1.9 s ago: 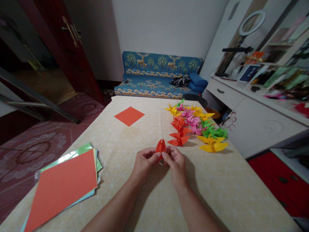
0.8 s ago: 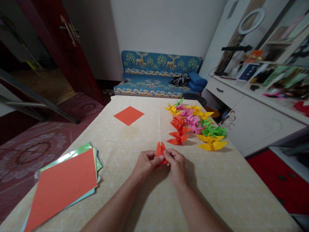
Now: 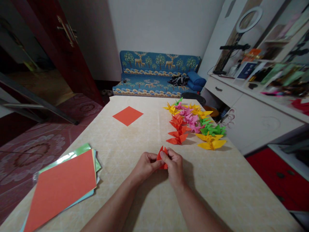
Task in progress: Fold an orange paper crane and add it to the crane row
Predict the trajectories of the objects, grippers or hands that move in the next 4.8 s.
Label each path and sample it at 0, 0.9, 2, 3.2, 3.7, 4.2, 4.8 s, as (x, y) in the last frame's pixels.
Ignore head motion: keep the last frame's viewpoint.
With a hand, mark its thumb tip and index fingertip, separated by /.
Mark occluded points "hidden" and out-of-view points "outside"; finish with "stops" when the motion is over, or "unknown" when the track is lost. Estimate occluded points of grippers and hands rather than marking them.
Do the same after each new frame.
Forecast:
orange origami crane: (163, 156) (165, 156) (157, 145) (160, 147) (163, 148) (162, 150) (159, 152)
left hand: (165, 160)/(161, 170) (167, 164)/(165, 171) (159, 149)/(158, 159) (161, 151)/(159, 161) (159, 150)/(160, 150) stops
right hand: (162, 152)/(164, 160) (160, 154)/(165, 160) (158, 152)/(161, 162) (165, 149)/(165, 161) (164, 148)/(162, 152) (162, 151)/(162, 150) (159, 154)/(161, 150)

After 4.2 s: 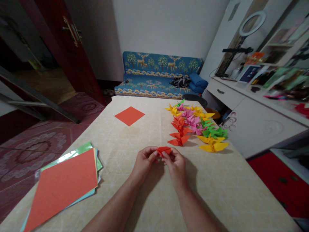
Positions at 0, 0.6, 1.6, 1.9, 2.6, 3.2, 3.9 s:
orange origami crane: (164, 151) (161, 153) (157, 153) (158, 153) (165, 148) (161, 147) (163, 148)
right hand: (164, 152)/(164, 152) (161, 155)/(163, 151) (159, 156)/(160, 151) (159, 156)/(160, 151) (165, 151)/(164, 156) stops

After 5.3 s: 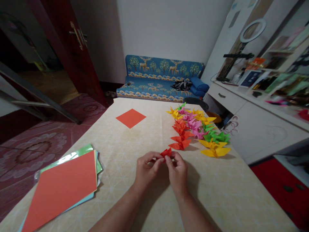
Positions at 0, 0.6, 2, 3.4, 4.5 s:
orange origami crane: (166, 153) (165, 155) (167, 161) (164, 162) (164, 156)
left hand: (163, 158)/(164, 160) (162, 158)/(163, 159) (168, 165)/(164, 178) (170, 164)/(166, 173) (162, 155)/(164, 159)
right hand: (166, 156)/(166, 157) (165, 155)/(165, 156) (161, 161)/(165, 165) (170, 152)/(169, 165) (167, 152)/(165, 158)

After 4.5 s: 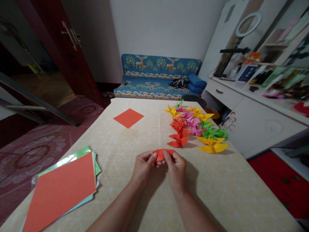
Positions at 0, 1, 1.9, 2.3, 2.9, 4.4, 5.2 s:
left hand: (160, 153)/(162, 157) (163, 157)/(164, 157) (161, 157)/(163, 157) (160, 157)/(163, 159) (160, 156)/(163, 157) (164, 158)/(162, 151) (160, 154)/(156, 152)
right hand: (165, 151)/(164, 156) (167, 155)/(166, 147) (162, 157)/(157, 151) (165, 159)/(157, 154) (164, 156)/(162, 150) (161, 157)/(162, 152) (163, 158)/(168, 164)

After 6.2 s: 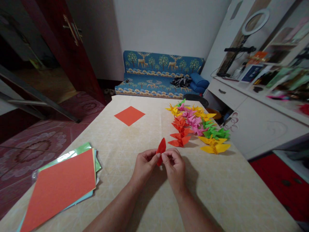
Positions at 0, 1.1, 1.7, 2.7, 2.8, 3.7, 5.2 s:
orange origami crane: (161, 151) (165, 158) (165, 155) (163, 159) (163, 156) (162, 159) (161, 159)
left hand: (162, 154)/(164, 152) (167, 160)/(162, 153) (165, 157)/(159, 152) (163, 154)/(159, 151) (162, 153)/(158, 151) (161, 153)/(160, 153) (161, 158)/(160, 158)
right hand: (164, 154)/(164, 157) (169, 153)/(170, 144) (168, 152)/(171, 149) (164, 155)/(162, 154) (164, 155)/(163, 152) (165, 156)/(159, 155) (167, 156)/(162, 155)

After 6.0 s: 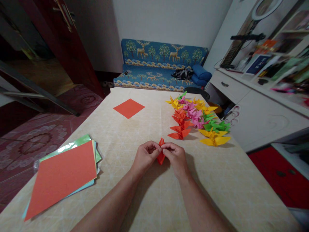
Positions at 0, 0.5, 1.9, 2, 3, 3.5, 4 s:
orange origami crane: (161, 151) (160, 147) (161, 150) (161, 149) (157, 146) (157, 151) (152, 155)
left hand: (162, 149)/(161, 150) (161, 146)/(156, 142) (163, 146)/(161, 146) (163, 146)/(162, 145) (160, 146)/(157, 146) (165, 149)/(163, 150) (161, 150)/(159, 155)
right hand: (163, 149)/(161, 148) (163, 146)/(164, 145) (163, 146)/(166, 156) (162, 146)/(165, 156) (164, 144)/(165, 142) (164, 146)/(164, 145) (164, 149)/(160, 151)

